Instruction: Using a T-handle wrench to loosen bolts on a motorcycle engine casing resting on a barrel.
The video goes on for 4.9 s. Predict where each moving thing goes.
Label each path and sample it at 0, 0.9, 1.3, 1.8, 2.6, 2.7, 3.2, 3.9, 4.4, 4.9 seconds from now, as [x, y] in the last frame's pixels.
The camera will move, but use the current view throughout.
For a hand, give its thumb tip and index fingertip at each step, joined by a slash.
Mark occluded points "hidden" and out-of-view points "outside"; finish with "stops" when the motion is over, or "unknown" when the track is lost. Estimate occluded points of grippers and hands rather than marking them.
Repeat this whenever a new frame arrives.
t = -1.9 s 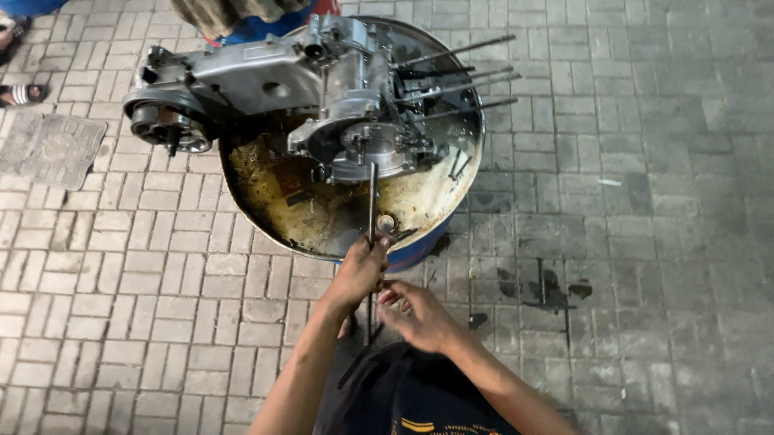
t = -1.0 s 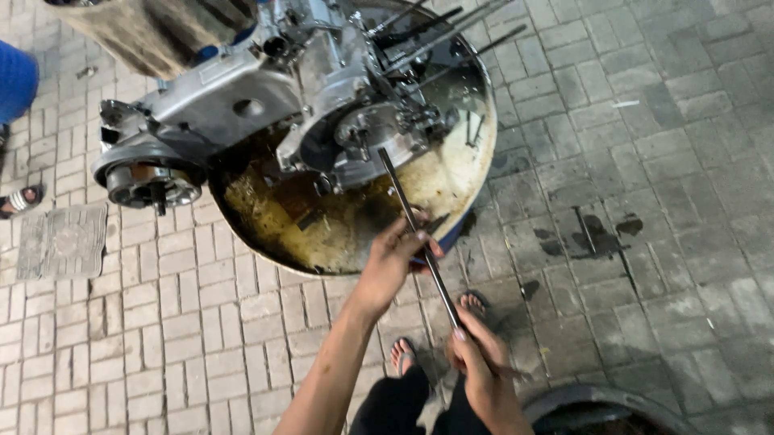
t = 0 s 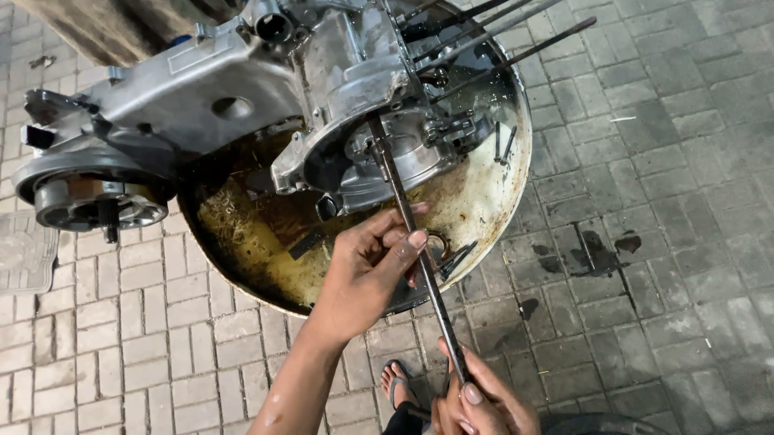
T-handle wrench: [427, 268] [444, 328] [425, 360] [446, 340] [431, 340] [424, 337] [435, 373] [451, 365] [450, 364] [428, 353]
left hand: [425, 236]/[418, 259] [455, 330]/[476, 326] [437, 318]/[455, 309] [459, 314]/[474, 300] [435, 313]/[451, 309] [430, 318]/[448, 310] [437, 346]/[459, 339] [451, 340]/[472, 325] [476, 397]/[484, 366] [448, 374]/[461, 334]
right hand: [464, 396]/[444, 344] outside outside outside outside outside outside outside outside outside

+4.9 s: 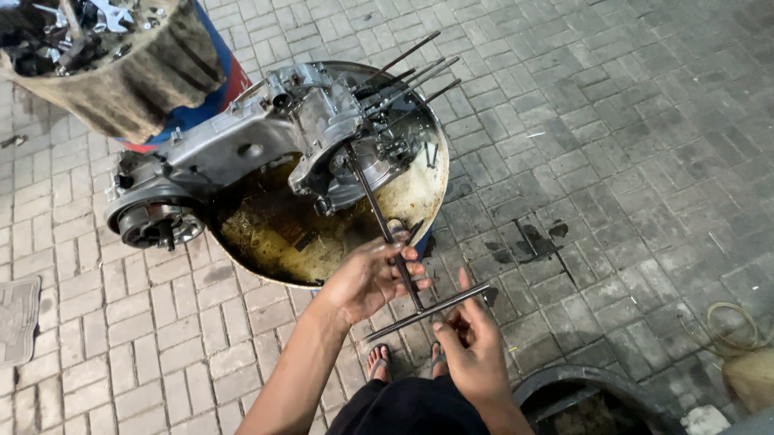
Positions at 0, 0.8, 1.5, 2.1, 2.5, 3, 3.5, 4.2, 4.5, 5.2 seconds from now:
left hand: [400, 249]/[406, 237] [382, 213]/[397, 219] [377, 207]/[396, 211] [382, 205]/[400, 212] [376, 207]/[398, 213] [377, 204]/[393, 213] stops
right hand: [427, 335]/[446, 298] [426, 345]/[447, 325] [413, 362]/[399, 321] [460, 333]/[480, 264] [435, 352]/[426, 321] [393, 398]/[401, 396] [423, 365]/[427, 340] [439, 346]/[451, 285] [460, 349]/[494, 291] [504, 311]/[487, 304]

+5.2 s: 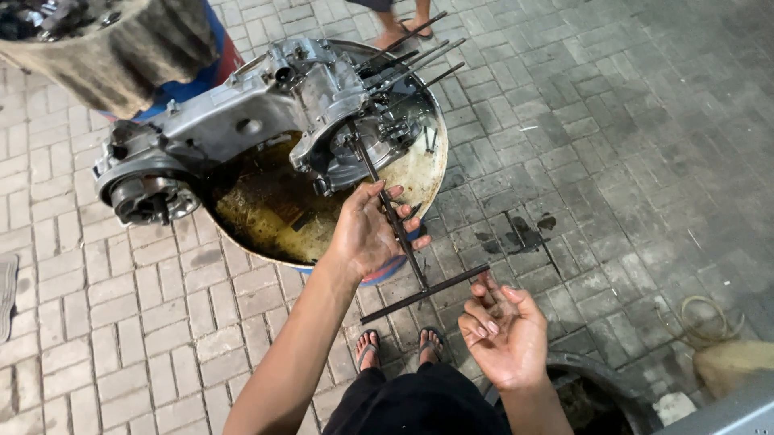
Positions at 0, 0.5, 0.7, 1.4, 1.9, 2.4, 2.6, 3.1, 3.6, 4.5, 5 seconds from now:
T-handle wrench: [394, 221] [408, 238] [409, 244] [396, 246] [415, 231] [410, 230] [407, 237] [408, 227] [406, 227] [399, 232] [404, 237]
left hand: [382, 185]/[395, 195] [395, 186]/[400, 199] [395, 185]/[398, 198] [392, 180]/[398, 193] [398, 160]/[408, 181] [394, 167]/[398, 183] [392, 168]/[396, 182] [397, 185]/[402, 179] [393, 190]/[398, 181] [388, 191]/[391, 180] [401, 220]/[393, 202]
right hand: [502, 290]/[486, 283] [472, 313]/[479, 306] [463, 315]/[463, 307] [413, 326]/[419, 316] [445, 406]/[455, 363] [472, 276]/[482, 237] [482, 280]/[517, 255] [488, 270]/[479, 268] [486, 273]/[476, 270] [473, 283]/[465, 276] [482, 271]/[469, 269]

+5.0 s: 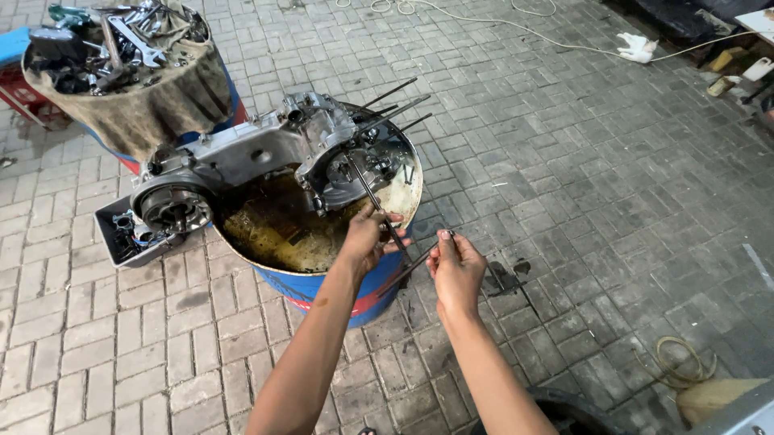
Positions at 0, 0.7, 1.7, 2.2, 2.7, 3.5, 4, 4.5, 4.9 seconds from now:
T-handle wrench: [387, 220] [382, 223] [381, 220] [380, 211] [404, 210] [383, 219] [382, 218] [391, 213] [391, 210]
left hand: [385, 211]/[379, 203] [376, 194]/[378, 188] [379, 191]/[378, 181] [380, 192]/[369, 183] [392, 190]/[391, 178] [381, 200]/[387, 195] [376, 197]/[378, 197] [348, 151]/[361, 146] [343, 152]/[358, 148]
right hand: [445, 234]/[436, 235] [426, 379]/[425, 349] [406, 314]/[411, 293] [427, 271]/[410, 275] [405, 267]/[398, 234] [360, 297]/[403, 253] [401, 256]/[391, 248] [419, 244]/[405, 235] [423, 237]/[411, 229]

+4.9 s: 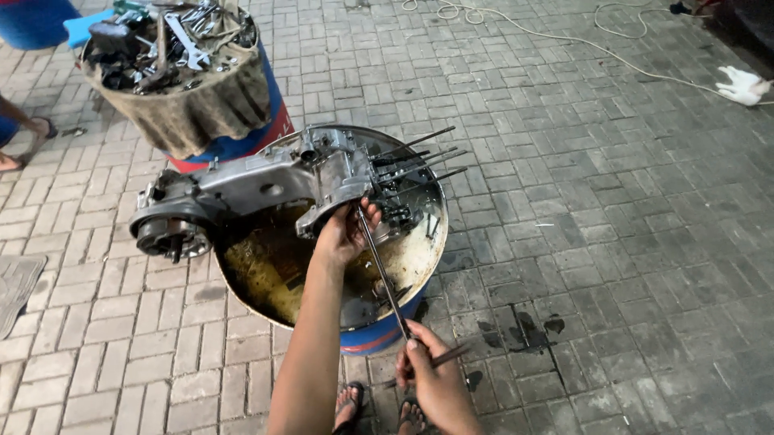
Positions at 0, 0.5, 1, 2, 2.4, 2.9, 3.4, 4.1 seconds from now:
T-handle wrench: [387, 285] [374, 286] [378, 289] [375, 294] [414, 326] [499, 344] [506, 334] [457, 343]
left hand: [350, 200]/[367, 199] [354, 200]/[368, 199] [357, 196]/[370, 195] [349, 204]/[365, 211] [375, 236]/[381, 239] [442, 233]/[434, 236] [440, 241]/[433, 239] [410, 296]/[422, 302]
right hand: [412, 339]/[402, 320] [375, 320]/[372, 349] [361, 319]/[376, 325] [368, 340]/[378, 348] [421, 378]/[434, 386] [500, 408]/[505, 417] [507, 395]/[506, 405] [500, 340]/[458, 358]

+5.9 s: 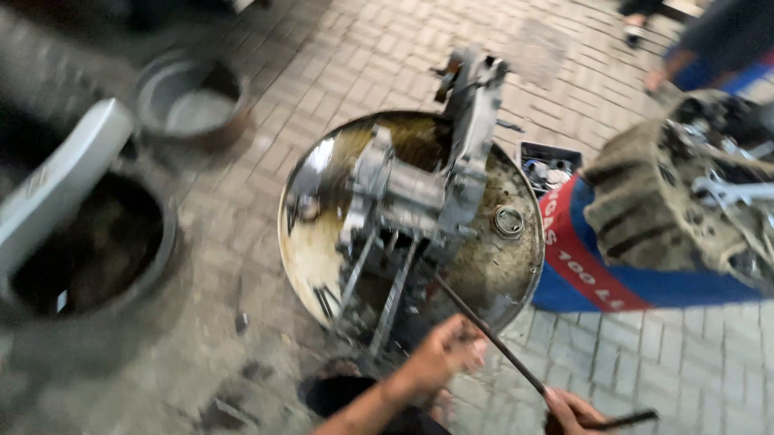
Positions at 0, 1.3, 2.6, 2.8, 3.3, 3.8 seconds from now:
T-handle wrench: hidden [501, 297] [467, 292] [467, 295] [464, 307] [460, 301]
left hand: [482, 344]/[479, 341] [461, 274]/[472, 272] [433, 265]/[458, 282] [429, 265]/[453, 283] [424, 271]/[447, 291] [446, 276]/[453, 285]

